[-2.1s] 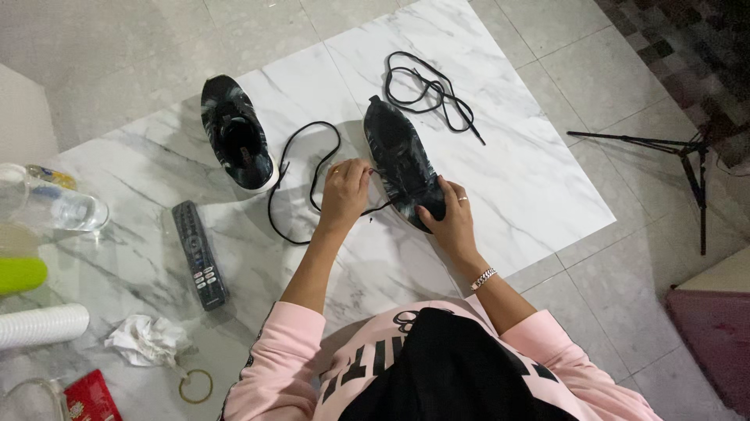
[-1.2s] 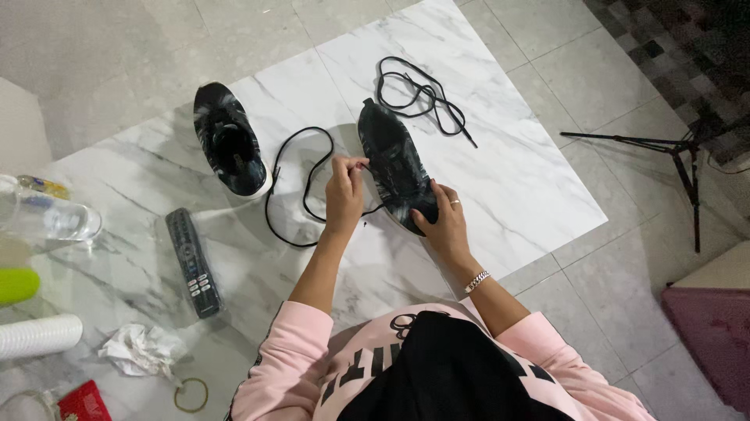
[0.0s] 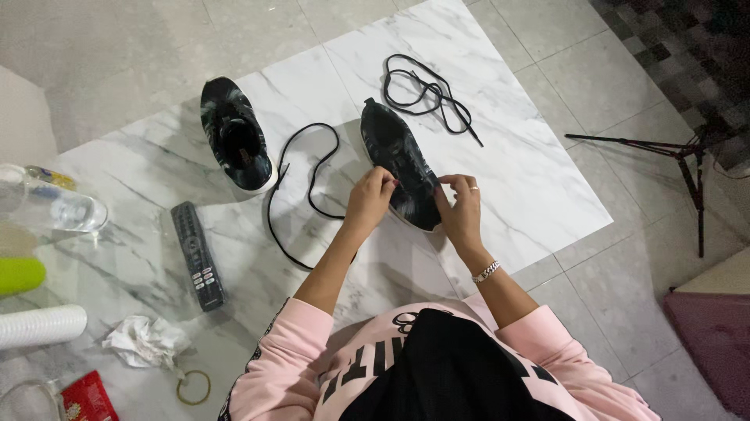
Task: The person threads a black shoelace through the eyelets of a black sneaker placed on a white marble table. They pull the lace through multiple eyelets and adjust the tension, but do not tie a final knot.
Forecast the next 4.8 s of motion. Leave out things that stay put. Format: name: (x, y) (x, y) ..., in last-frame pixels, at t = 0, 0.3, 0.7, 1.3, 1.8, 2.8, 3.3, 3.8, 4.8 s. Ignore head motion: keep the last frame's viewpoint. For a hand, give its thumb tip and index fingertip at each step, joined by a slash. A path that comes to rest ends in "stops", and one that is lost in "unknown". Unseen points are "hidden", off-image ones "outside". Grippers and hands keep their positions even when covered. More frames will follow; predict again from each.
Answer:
left hand: (396, 180)/(388, 178) (390, 180)/(386, 173) (384, 184)/(384, 169) (396, 192)/(400, 174) (414, 188)/(412, 182) (408, 183)/(407, 179) (395, 176)/(392, 178) (394, 182)/(389, 188) (401, 189)/(402, 174)
right hand: (438, 191)/(438, 182) (422, 189)/(422, 178) (404, 192)/(404, 183) (426, 187)/(422, 187) (427, 205)/(435, 195) (432, 184)/(426, 179) (416, 192)/(419, 187) (403, 187)/(402, 184) (425, 193)/(427, 193)

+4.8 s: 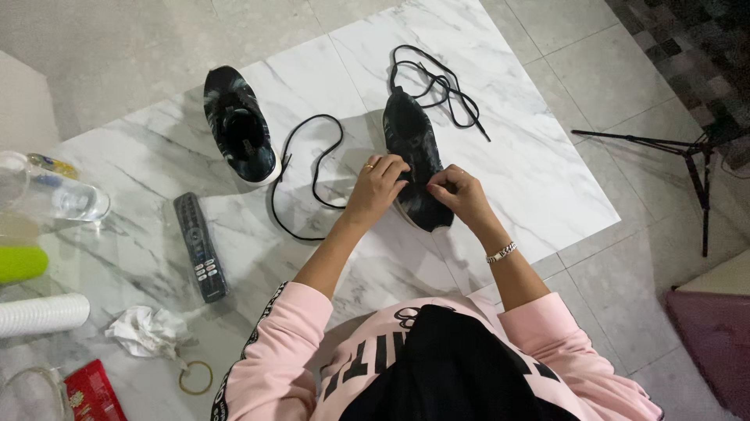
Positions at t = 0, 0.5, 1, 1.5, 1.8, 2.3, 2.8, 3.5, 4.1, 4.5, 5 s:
black patterned sneaker: (415, 160) (414, 163) (414, 165) (414, 165) (414, 163) (418, 160) (421, 171) (427, 174) (423, 174) (418, 172) (412, 183)
black shoelace: (315, 173) (318, 173) (317, 174) (318, 174) (318, 176) (319, 176) (327, 175) (329, 175) (329, 176) (329, 176) (287, 169)
left hand: (405, 184)/(406, 168) (404, 178)/(400, 173) (409, 178)/(402, 185) (406, 183)/(405, 178) (401, 181)/(403, 175) (403, 174)/(405, 168) (418, 188)/(422, 180) (420, 190)/(420, 199) (419, 198)/(415, 199) (417, 197)/(419, 189) (417, 180)/(425, 169)
right hand: (429, 189)/(431, 189) (433, 189)/(435, 187) (427, 196)/(427, 193) (427, 194)/(430, 190) (425, 192)/(428, 188) (426, 190)/(431, 186) (436, 200)/(440, 193) (438, 196)/(440, 204) (434, 208)/(436, 202) (433, 206)/(434, 195) (448, 182)/(447, 177)

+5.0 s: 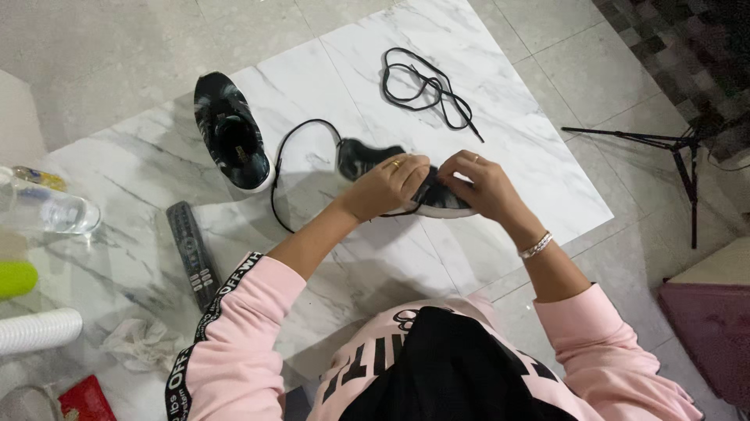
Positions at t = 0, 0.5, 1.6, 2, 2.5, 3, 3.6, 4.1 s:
black patterned sneaker: (408, 181) (410, 200) (397, 205) (406, 155) stops
black shoelace: (281, 170) (282, 180) (276, 182) (279, 150) stops
left hand: (412, 179)/(420, 168) (420, 186)/(417, 182) (407, 194)/(409, 189) (377, 168)/(379, 161) (392, 171)/(386, 163) (380, 156)/(374, 157) (383, 159)/(387, 145) (394, 164)/(391, 163)
right hand: (443, 180)/(443, 175) (441, 194)/(438, 195) (434, 196)/(429, 193) (422, 192)/(422, 184) (421, 198)/(426, 178) (417, 206)/(418, 176) (404, 187)/(407, 175) (411, 183)/(410, 179)

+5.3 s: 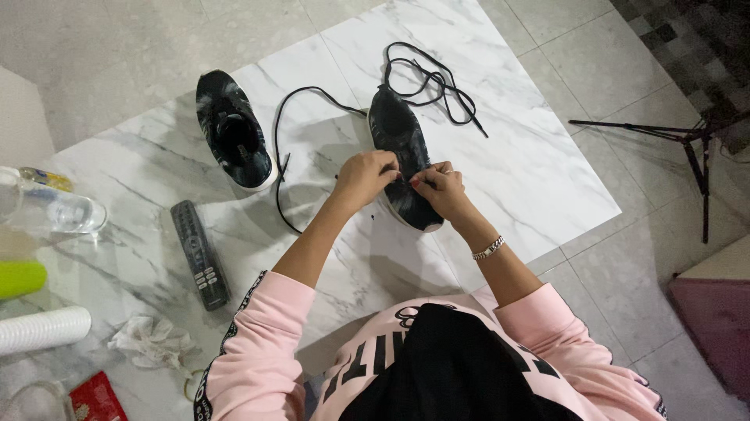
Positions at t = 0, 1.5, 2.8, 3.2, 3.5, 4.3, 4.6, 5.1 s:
black patterned sneaker: (404, 159) (407, 173) (430, 192) (430, 192) (430, 192) (413, 178) (416, 176) (416, 173)
black shoelace: (277, 152) (291, 196) (294, 202) (344, 195) (343, 190) (337, 188) (353, 178) (339, 183)
left hand: (398, 175)/(392, 170) (379, 191)/(382, 180) (406, 197)/(399, 191) (316, 199)/(309, 199) (274, 177)/(275, 178) (403, 199)/(411, 191) (409, 202)/(409, 195) (394, 185)/(405, 180)
right hand: (414, 187)/(413, 184) (419, 206)/(421, 178) (395, 202)/(398, 197) (478, 153)/(474, 156) (486, 156)/(479, 162) (484, 143)/(481, 141) (513, 140)/(515, 134) (440, 193)/(435, 183)

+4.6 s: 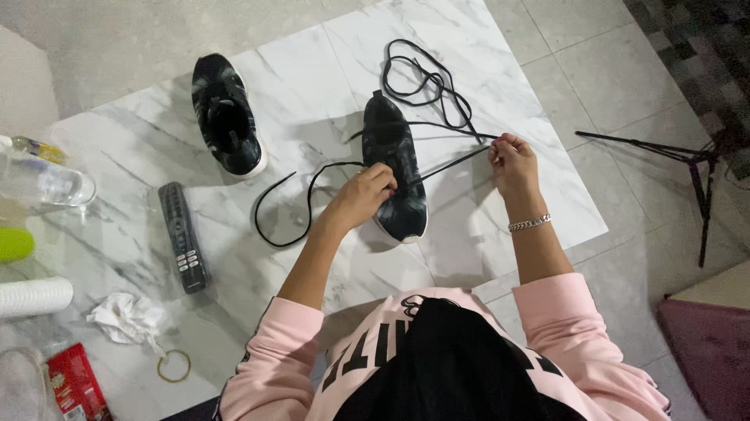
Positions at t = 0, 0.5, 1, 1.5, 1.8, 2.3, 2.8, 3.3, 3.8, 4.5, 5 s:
black patterned sneaker: (394, 167) (392, 163) (392, 162) (393, 164) (395, 164) (395, 162) (393, 163) (393, 163) (393, 170) (389, 176) (386, 181)
black shoelace: (340, 170) (321, 171) (317, 174) (310, 189) (311, 188) (309, 190) (308, 191) (310, 191) (310, 192) (327, 177) (341, 172)
left hand: (390, 195)/(391, 188) (376, 177)/(387, 172) (377, 180)/(377, 170) (374, 176)/(373, 173) (377, 176)/(374, 171) (369, 177)/(373, 167) (386, 189)/(388, 181) (380, 190)/(388, 184) (385, 199)/(386, 190) (424, 193)/(417, 186) (378, 175)/(380, 184)
right hand: (499, 143)/(502, 137) (421, 187)/(416, 177) (410, 190)/(408, 181) (389, 188)/(392, 182) (383, 190)/(391, 185) (417, 176)/(411, 173) (402, 222)/(409, 214) (411, 205)/(411, 199) (427, 177)/(429, 177) (433, 182)/(429, 185) (464, 172)/(458, 172)

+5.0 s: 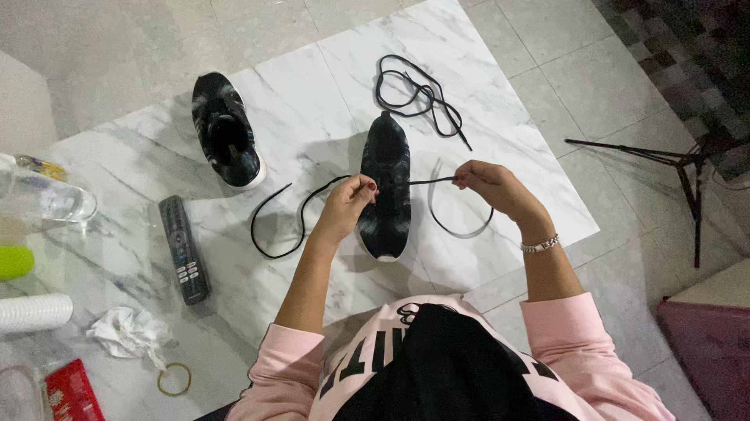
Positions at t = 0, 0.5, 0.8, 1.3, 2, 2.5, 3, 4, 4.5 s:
black shoelace: (340, 181) (337, 183) (338, 184) (338, 186) (346, 173) (343, 172) (341, 171) (343, 238) (369, 241)
left hand: (376, 183)/(378, 192) (392, 189)/(389, 194) (373, 197)/(371, 198) (406, 182)/(401, 184) (299, 158)/(307, 169) (275, 165)/(282, 174) (280, 176)/(287, 185) (383, 194)/(398, 164) (396, 189)/(382, 163)
right hand: (460, 178)/(454, 178) (409, 193)/(406, 192) (444, 185)/(439, 187) (440, 189)/(434, 196) (487, 178)/(479, 187) (503, 172)/(502, 178) (515, 152)/(509, 152) (400, 228)/(396, 225) (421, 213)/(419, 212)

